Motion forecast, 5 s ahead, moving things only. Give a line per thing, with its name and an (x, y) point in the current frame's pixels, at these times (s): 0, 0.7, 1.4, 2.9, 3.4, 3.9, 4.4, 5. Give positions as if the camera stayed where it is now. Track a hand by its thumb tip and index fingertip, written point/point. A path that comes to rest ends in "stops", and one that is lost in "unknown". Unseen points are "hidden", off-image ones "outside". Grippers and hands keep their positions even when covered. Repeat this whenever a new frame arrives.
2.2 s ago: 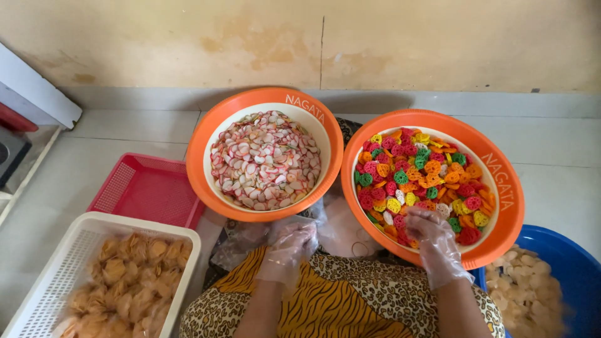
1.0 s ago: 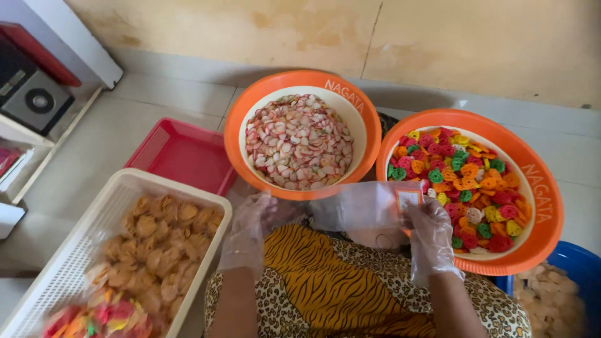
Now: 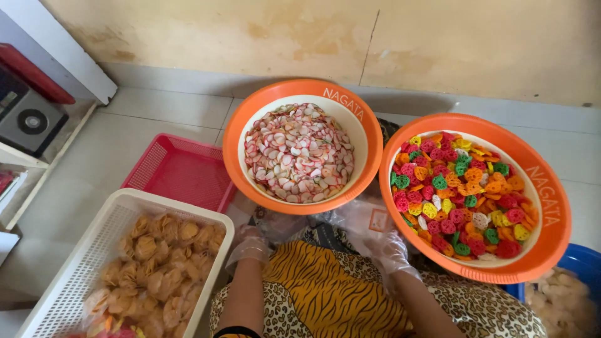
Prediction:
plain clear plastic bag: hidden (307, 256) (393, 244) (411, 244) (408, 240) (423, 216) (432, 215) (460, 224)
left hand: (264, 251)/(256, 246) (290, 256)/(293, 239) (359, 241)/(367, 231) (401, 233)/(392, 231) (406, 242)/(408, 237) (419, 219)/(423, 217) (427, 218)/(436, 203) (462, 218)/(467, 213)
right hand: (361, 256)/(369, 232) (349, 258)/(342, 243) (436, 250)/(433, 239) (429, 245)/(438, 248) (414, 230)/(416, 228) (514, 222)/(510, 212) (518, 211)/(513, 206) (471, 217)/(471, 214)

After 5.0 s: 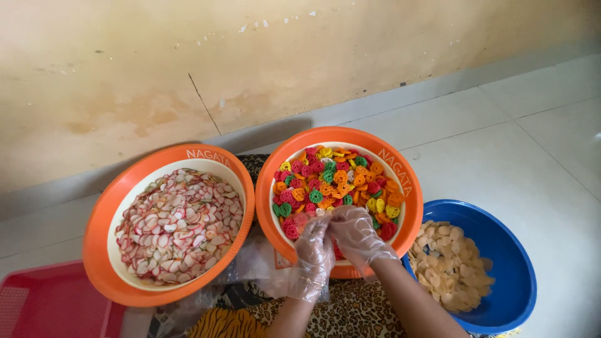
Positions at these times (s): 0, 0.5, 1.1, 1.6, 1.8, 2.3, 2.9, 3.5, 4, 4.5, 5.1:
plain clear plastic bag: (329, 230) (326, 225) (324, 222) (315, 205) (313, 205) (313, 205) (307, 212) (301, 210) (309, 206) stops
red flower-shaped cracker: hidden (334, 207) (319, 225) (298, 216) (297, 215) (298, 217) (299, 219) (293, 219) stops
red flower-shaped cracker: hidden hidden hidden hidden hidden (361, 187) (309, 205) (292, 209) (301, 224) stops
left hand: (330, 224)/(331, 217) (299, 215)/(302, 208) (313, 224)/(317, 211) (297, 214)/(299, 206) (297, 214)/(299, 204) (298, 216)/(301, 204) (301, 216)/(303, 209) (297, 218)/(302, 206) (299, 215)/(297, 204) (303, 217)/(302, 212) (304, 223)/(305, 206)
right hand: (333, 221)/(332, 218) (340, 209)/(338, 212) (332, 201)/(328, 203) (361, 215)/(362, 210) (360, 215)/(361, 210) (359, 190)/(361, 189) (328, 202)/(318, 198) (307, 194)/(294, 201) (347, 186)/(344, 181) (347, 221)/(345, 219) (351, 179)/(354, 181)

